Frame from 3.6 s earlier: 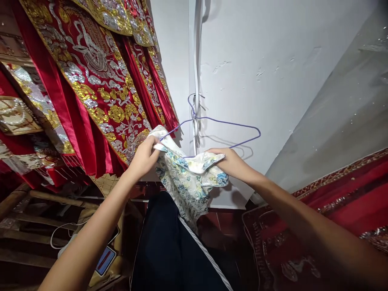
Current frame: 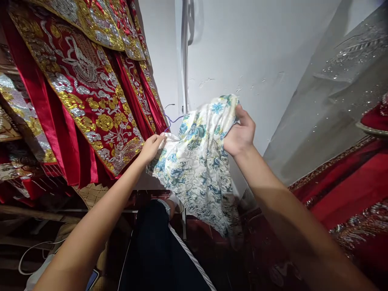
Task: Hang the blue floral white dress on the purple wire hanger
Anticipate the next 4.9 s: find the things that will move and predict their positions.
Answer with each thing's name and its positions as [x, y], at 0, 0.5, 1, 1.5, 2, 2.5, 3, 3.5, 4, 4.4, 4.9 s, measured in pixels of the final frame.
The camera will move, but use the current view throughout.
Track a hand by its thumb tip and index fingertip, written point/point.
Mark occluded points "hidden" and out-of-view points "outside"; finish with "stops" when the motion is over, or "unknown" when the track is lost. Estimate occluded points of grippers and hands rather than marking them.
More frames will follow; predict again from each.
blue floral white dress: [200, 166] [162, 227] [179, 187] [184, 187] [180, 179] [184, 189] [189, 182] [192, 183] [186, 178] [195, 179] [187, 219]
purple wire hanger: [175, 123] [149, 169] [200, 131] [184, 139] stops
left hand: [164, 135]/[165, 143] [161, 144]/[173, 154] [148, 158]/[157, 161] [165, 193]/[165, 189] [170, 213]/[167, 210] [172, 216]/[155, 205] [192, 213]/[195, 213] [183, 186]/[186, 176] [142, 141]/[146, 142] [156, 187]/[157, 188] [179, 187]/[183, 188]
right hand: [236, 107]/[211, 106] [180, 180]/[180, 148] [207, 162]/[221, 132] [200, 168]/[197, 142] [194, 199]/[195, 212] [206, 200]/[206, 211] [196, 190]/[190, 197] [195, 152]/[187, 157] [195, 174]/[192, 181] [194, 200]/[189, 209] [186, 206]/[181, 201]

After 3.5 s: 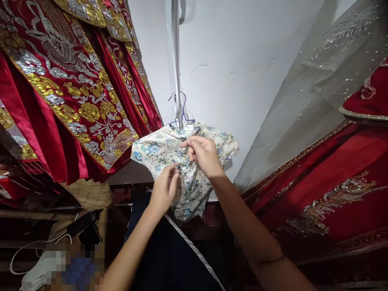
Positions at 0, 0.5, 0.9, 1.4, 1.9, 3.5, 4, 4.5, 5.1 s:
blue floral white dress: [187, 171] [181, 168] [189, 169] [182, 206] [187, 201] [190, 178] [201, 174] [195, 173] [187, 172]
purple wire hanger: [182, 121] [182, 121] [182, 121] [182, 121] [182, 121] [185, 124] [182, 120] [179, 122] [176, 115]
left hand: [178, 175]/[180, 165] [134, 132]/[138, 133] [151, 178]/[152, 180] [174, 176]/[178, 177] [185, 193]/[188, 191] [155, 139]/[159, 136] [155, 132]/[155, 123] [150, 159]/[151, 153] [156, 154]/[155, 140]
right hand: [189, 141]/[181, 146] [189, 163]/[186, 170] [189, 188]/[184, 197] [181, 194]/[176, 190] [187, 175]/[183, 177] [223, 145]/[222, 131] unknown

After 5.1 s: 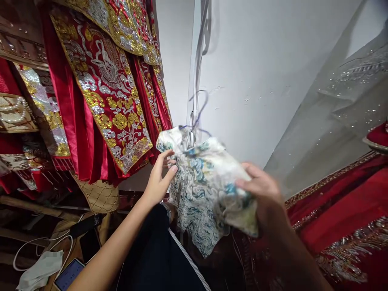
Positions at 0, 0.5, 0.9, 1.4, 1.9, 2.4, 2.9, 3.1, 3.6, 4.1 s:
blue floral white dress: [203, 186] [174, 240] [189, 194] [203, 189] [191, 183] [180, 172] [196, 177] [193, 179] [195, 180] [194, 182]
purple wire hanger: [195, 131] [179, 192] [172, 151] [194, 136] stops
left hand: [174, 165]/[173, 152] [183, 203]/[179, 213] [166, 146]/[163, 143] [177, 171]/[171, 165] [174, 178]/[175, 178] [187, 199]/[186, 186] [191, 209]/[190, 213] [191, 210]/[190, 216] [186, 181]/[186, 169] [190, 153]/[195, 151]
right hand: [233, 182]/[226, 173] [205, 188]/[202, 173] [225, 148]/[225, 158] unknown

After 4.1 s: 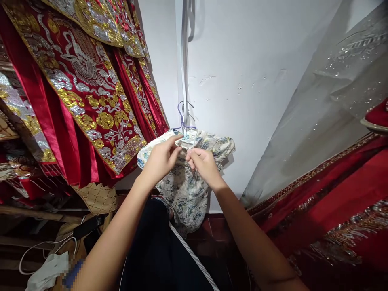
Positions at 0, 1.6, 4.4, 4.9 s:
blue floral white dress: [187, 178] [197, 210] [199, 176] [192, 234]
purple wire hanger: [183, 127] [183, 127] [177, 121] [174, 174]
left hand: [181, 149]/[186, 146] [185, 184]/[193, 185] [159, 139]/[158, 138] [192, 165]/[198, 166]
right hand: [188, 150]/[187, 162] [189, 197]/[187, 193] [265, 122]/[229, 127] [192, 189]/[186, 161]

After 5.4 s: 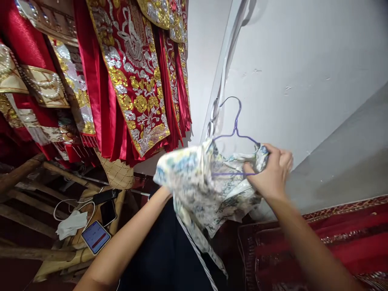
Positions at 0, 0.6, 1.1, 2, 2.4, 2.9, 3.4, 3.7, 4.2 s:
blue floral white dress: [203, 188] [198, 177] [195, 173] [205, 178] [209, 174] [220, 174] [215, 172] [203, 171] [212, 191]
purple wire hanger: [235, 144] [224, 131] stops
right hand: [246, 164]/[260, 146] [218, 179]/[227, 154] [204, 191]/[202, 199] [200, 204]/[203, 220] [208, 190]/[205, 199] [220, 150]/[216, 156] [209, 162]/[208, 168] [209, 192]/[208, 200] [218, 196]/[208, 197]

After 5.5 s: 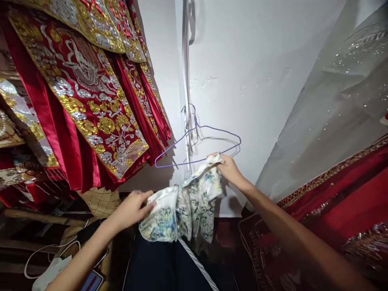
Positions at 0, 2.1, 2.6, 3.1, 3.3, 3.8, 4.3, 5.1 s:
blue floral white dress: [187, 206] [210, 181] [202, 185] [211, 176] [213, 196] [150, 256] [180, 180] [172, 184]
purple wire hanger: [198, 141] [191, 131] [189, 131] [203, 118] [172, 144] [154, 179] [183, 124] [184, 135]
left hand: [155, 202]/[154, 204] [165, 139]/[162, 142] [157, 149]/[160, 151] [176, 133]/[174, 125] [178, 138]/[177, 145] [184, 155]/[189, 155] [158, 186]/[164, 180] [166, 209]/[165, 198]

